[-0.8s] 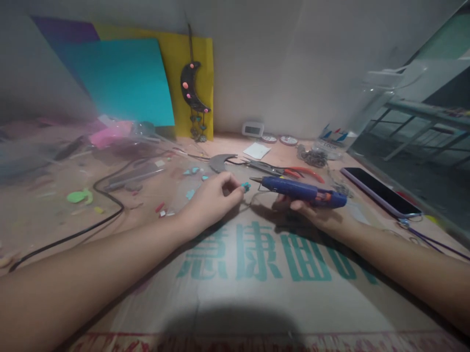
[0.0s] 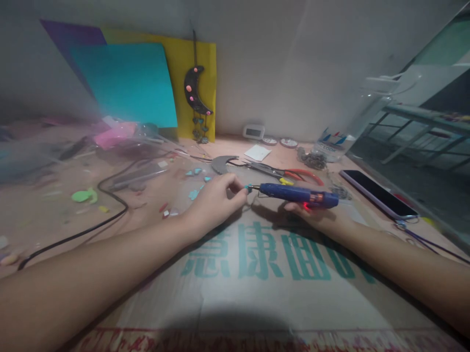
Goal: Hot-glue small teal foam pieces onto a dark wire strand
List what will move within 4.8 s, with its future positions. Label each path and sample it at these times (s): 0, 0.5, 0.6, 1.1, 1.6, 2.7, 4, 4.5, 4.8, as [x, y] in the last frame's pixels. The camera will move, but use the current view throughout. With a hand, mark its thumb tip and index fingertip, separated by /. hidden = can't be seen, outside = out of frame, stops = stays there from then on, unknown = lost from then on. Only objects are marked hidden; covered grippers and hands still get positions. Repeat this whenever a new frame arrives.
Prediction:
blue hot glue gun: [300, 196] [299, 195] [298, 194] [298, 195] [299, 193] [300, 195] [318, 143] [274, 141] [274, 144]
small teal foam piece: [248, 189] [248, 189] [248, 188] [248, 188] [248, 187] [247, 187] [247, 184] [245, 185] [243, 179]
left hand: [243, 192]/[241, 197] [244, 190]/[240, 196] [244, 191]/[240, 196] [244, 191]/[240, 196] [245, 191]/[241, 196] [243, 190]/[240, 196] [244, 185]/[240, 190] [243, 185]/[238, 191] [242, 180]/[236, 186]

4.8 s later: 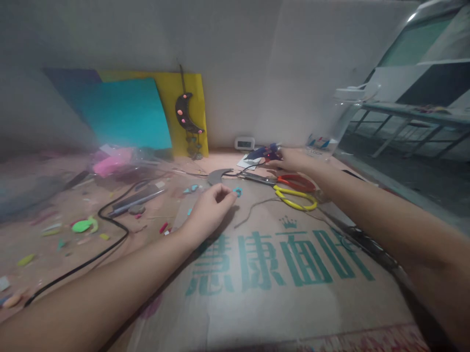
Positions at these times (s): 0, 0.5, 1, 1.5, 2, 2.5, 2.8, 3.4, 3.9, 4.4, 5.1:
small teal foam piece: [238, 192] [235, 189] [244, 198] [248, 215] [247, 214] [248, 205] [249, 206] [248, 209] [249, 209] [250, 207] [248, 205]
dark wire strand: [250, 209] [241, 219] [256, 205] [258, 197] [256, 197] [255, 201] [253, 203] [252, 207] [251, 209] [257, 204] [252, 202]
left hand: [237, 193]/[232, 199] [234, 190]/[231, 196] [242, 199]/[239, 199] [244, 208]/[247, 203] [247, 216]/[244, 214] [247, 205]/[245, 211] [245, 206]/[245, 211] [245, 209]/[245, 213] [245, 210]/[245, 213] [243, 206]/[245, 211] [243, 206]/[243, 210]
right hand: [268, 164]/[275, 161] [249, 234]/[241, 217] [261, 203]/[254, 205] [263, 193]/[258, 194] [260, 195]/[257, 196] [258, 201]/[256, 202] [259, 201]/[255, 204] [260, 205]/[254, 209] [256, 207]/[252, 208] [254, 211]/[250, 195] [258, 202]/[255, 201]

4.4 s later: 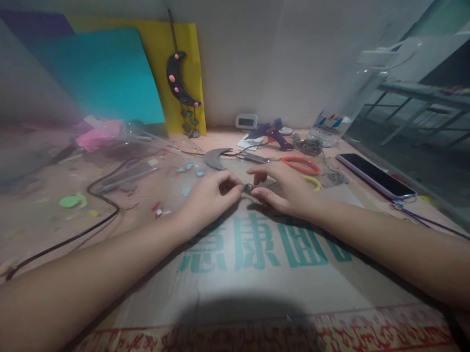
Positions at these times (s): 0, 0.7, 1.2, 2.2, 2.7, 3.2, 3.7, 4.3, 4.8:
right hand: [252, 192]/[248, 175] [257, 183]/[254, 182] [255, 185]/[249, 177] [253, 181]/[252, 183] [249, 188]/[248, 190] [248, 188]/[248, 190] [255, 179]/[255, 185] [252, 186]/[250, 178] [253, 182]/[255, 186]

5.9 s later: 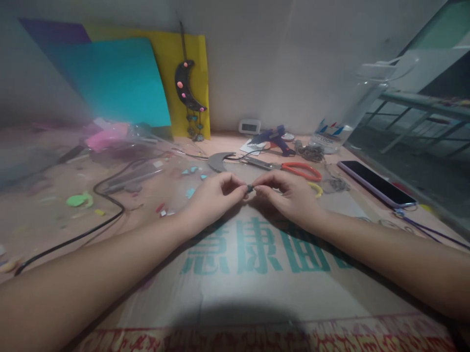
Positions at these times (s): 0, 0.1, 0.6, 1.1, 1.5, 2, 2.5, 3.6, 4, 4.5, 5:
dark wire strand: [253, 185] [253, 185] [253, 183] [253, 185] [260, 180] [261, 182] [260, 185] [248, 193] [249, 196] [255, 200] [251, 199]
right hand: [258, 187]/[255, 188] [257, 188]/[253, 187] [256, 187]/[256, 187] [255, 186]/[258, 189] [252, 185]/[252, 182] [252, 187]/[248, 168] [250, 190]/[244, 177] [254, 183]/[253, 185] [248, 189]/[249, 184] [256, 179]/[251, 181] [251, 184]/[253, 186]

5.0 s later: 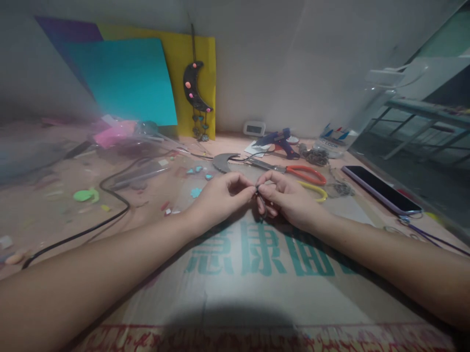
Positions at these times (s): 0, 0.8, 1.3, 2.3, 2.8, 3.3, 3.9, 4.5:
small teal foam piece: [257, 189] [257, 186] [255, 183] [247, 176] [256, 185] [258, 194] [256, 189] [256, 189]
left hand: [256, 189]/[253, 194] [256, 188]/[252, 192] [255, 185]/[250, 188] [249, 177]/[244, 182] [254, 185]/[249, 192] [255, 194]/[251, 200] [253, 188]/[249, 195] [254, 180]/[253, 185]
right hand: [258, 186]/[259, 188] [256, 185]/[262, 190] [268, 172]/[263, 178] [292, 243]/[294, 250] [263, 183]/[259, 192] [260, 192]/[260, 195] [264, 182]/[259, 191] [261, 191]/[262, 194]

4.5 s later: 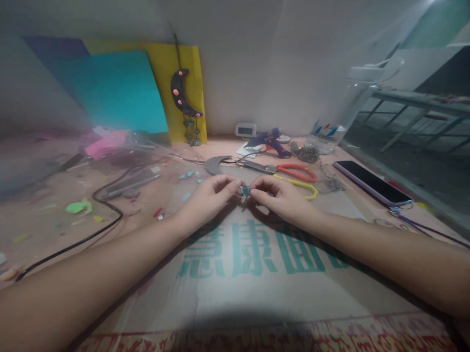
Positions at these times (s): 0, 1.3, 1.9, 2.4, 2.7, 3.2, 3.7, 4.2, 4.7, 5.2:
left hand: [243, 182]/[243, 187] [243, 192]/[241, 199] [242, 193]/[240, 199] [244, 191]/[240, 198] [244, 191]/[240, 197] [243, 192]/[240, 195] [238, 185]/[236, 190] [237, 185]/[236, 189] [241, 188]/[239, 192] [242, 189]/[239, 194]
right hand: [250, 191]/[252, 195] [250, 198]/[250, 201] [249, 197]/[250, 200] [250, 192]/[250, 195] [250, 191]/[250, 194] [251, 188]/[248, 183] [249, 198]/[247, 185] [248, 208]/[250, 205] [279, 162]/[280, 164] unknown

